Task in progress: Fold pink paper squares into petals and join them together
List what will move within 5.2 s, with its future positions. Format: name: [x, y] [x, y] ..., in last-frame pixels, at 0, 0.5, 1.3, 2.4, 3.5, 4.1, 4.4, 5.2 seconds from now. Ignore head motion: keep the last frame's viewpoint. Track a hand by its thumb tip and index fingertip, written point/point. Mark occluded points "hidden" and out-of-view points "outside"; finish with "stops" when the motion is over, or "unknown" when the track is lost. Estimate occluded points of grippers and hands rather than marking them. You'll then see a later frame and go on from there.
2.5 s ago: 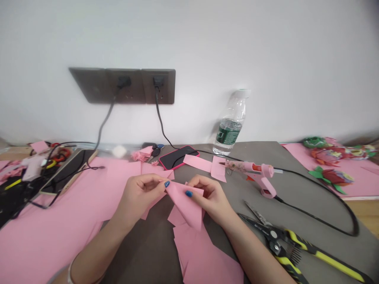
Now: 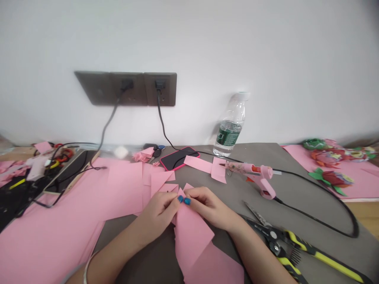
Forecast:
folded pink paper petal: [192, 233] [191, 247] [197, 218] [185, 204] [185, 193] [184, 187] [181, 183] [187, 199]
left hand: [181, 197]/[169, 212] [185, 209]/[171, 220] [174, 196]/[164, 216] [178, 191]/[163, 206] [165, 184]/[176, 181] [177, 186]/[177, 183] [178, 186]/[176, 184] [182, 189]/[181, 199]
right hand: [181, 198]/[197, 210] [183, 200]/[194, 212] [197, 177]/[205, 190] [188, 187]/[200, 200] [186, 189]/[191, 192] [190, 183]/[191, 185] [189, 182]/[193, 187] [187, 186]/[191, 197]

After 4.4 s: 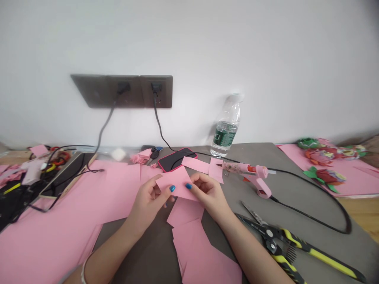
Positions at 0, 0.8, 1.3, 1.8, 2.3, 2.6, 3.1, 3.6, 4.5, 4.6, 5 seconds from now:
folded pink paper petal: [178, 184] [185, 200] [187, 201] [186, 202] [187, 201] [187, 202] [187, 202] [187, 202] [187, 200] [186, 200] [185, 203]
left hand: [176, 187]/[174, 185] [180, 190]/[179, 200] [180, 194]/[178, 207] [183, 198]/[176, 213] [183, 198]/[173, 212] [181, 199]/[170, 215] [180, 198]/[171, 215] [181, 198]/[171, 215] [177, 197]/[164, 212] stops
right hand: [186, 183]/[190, 187] [184, 187]/[189, 198] [186, 188]/[190, 200] [187, 189]/[192, 202] [183, 191]/[182, 198] [182, 190]/[182, 198] [181, 191]/[187, 200] [181, 190]/[185, 198] [190, 183]/[181, 195] [189, 184]/[181, 197] [181, 193]/[183, 205]

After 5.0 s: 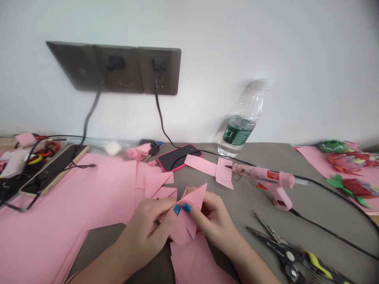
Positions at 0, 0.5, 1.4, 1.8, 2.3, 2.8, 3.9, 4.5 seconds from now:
folded pink paper petal: [187, 215] [185, 225] [185, 220] [187, 227] [184, 233] [180, 238] [177, 247] [143, 191]
left hand: [175, 206]/[160, 226] [177, 204]/[160, 224] [172, 202]/[156, 220] [180, 209]/[160, 225] [180, 205]/[164, 224] [173, 202]/[160, 217] [178, 201]/[164, 218] [137, 163]/[134, 179]
right hand: [182, 202]/[185, 217] [200, 186]/[196, 210] [190, 202]/[203, 222] [186, 203]/[199, 226] [180, 207]/[198, 227] [178, 207]/[197, 224] [172, 215]/[191, 229] [173, 219]/[183, 252]

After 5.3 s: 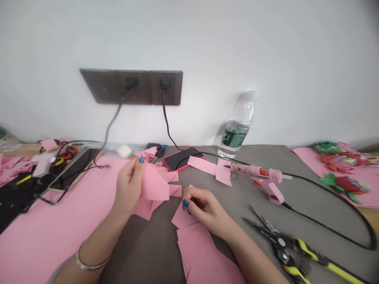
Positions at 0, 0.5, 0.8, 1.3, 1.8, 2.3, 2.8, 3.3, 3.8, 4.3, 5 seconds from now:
folded pink paper petal: [154, 184] [182, 182] [180, 187] [184, 200] [180, 206] [181, 207] [190, 182] [164, 189] [157, 172] stops
pink paper square: [185, 215] [185, 215] [185, 215] [185, 215] [185, 215] [185, 215] [185, 215] [185, 215] [185, 215] [195, 209] [186, 189]
left hand: [145, 161]/[141, 177] [179, 187]/[174, 192] [177, 185]/[172, 193] [171, 191]/[183, 192] [181, 192]/[182, 197] [178, 193]/[179, 203] [159, 170]/[159, 176] [159, 174]/[157, 185] [184, 215]/[175, 207] [180, 220]/[183, 202] [179, 186]/[179, 194]
right hand: [181, 200]/[190, 212] [191, 184]/[194, 190] [190, 184]/[191, 188] [200, 181]/[196, 188] [188, 187]/[189, 179] [189, 187]/[188, 195] [207, 172]/[206, 180] [205, 171]/[200, 179] [209, 169]/[201, 177] [208, 170]/[200, 178] [193, 182]/[193, 187]

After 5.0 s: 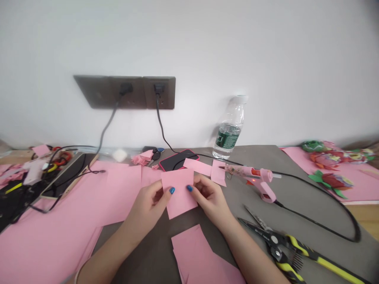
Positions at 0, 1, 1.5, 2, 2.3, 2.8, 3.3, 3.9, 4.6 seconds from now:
pink paper square: [179, 192] [180, 196] [179, 201] [175, 198] [177, 206] [181, 196] [179, 187] [177, 194] [191, 186]
left hand: [175, 189]/[176, 196] [177, 186]/[171, 203] [170, 180]/[178, 187] [171, 183]/[173, 187] [178, 193]/[176, 204] [183, 201]/[185, 202] [179, 187]/[182, 195] [167, 182]/[163, 192] [168, 193]/[179, 196]
right hand: [188, 184]/[189, 190] [194, 186]/[185, 187] [195, 192]/[181, 196] [192, 198]/[180, 196] [181, 193]/[186, 201] [188, 191]/[183, 190] [191, 209]/[185, 180] [186, 187]/[188, 191] [202, 175]/[204, 177]

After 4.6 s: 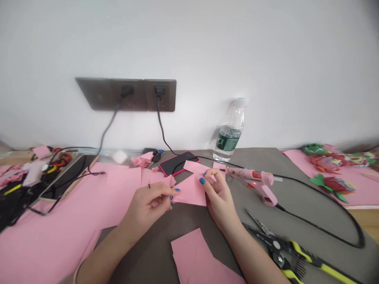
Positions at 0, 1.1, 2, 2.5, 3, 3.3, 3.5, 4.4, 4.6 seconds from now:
left hand: [168, 196]/[179, 199] [181, 193]/[185, 198] [184, 199]/[191, 208] [185, 204]/[191, 216] [186, 206]/[183, 226] [186, 212]/[184, 231] [184, 210]/[184, 232] [182, 207]/[183, 224] [182, 206]/[180, 225]
right hand: [202, 178]/[205, 180] [188, 189]/[193, 196] [189, 187]/[196, 195] [191, 188]/[203, 195] stops

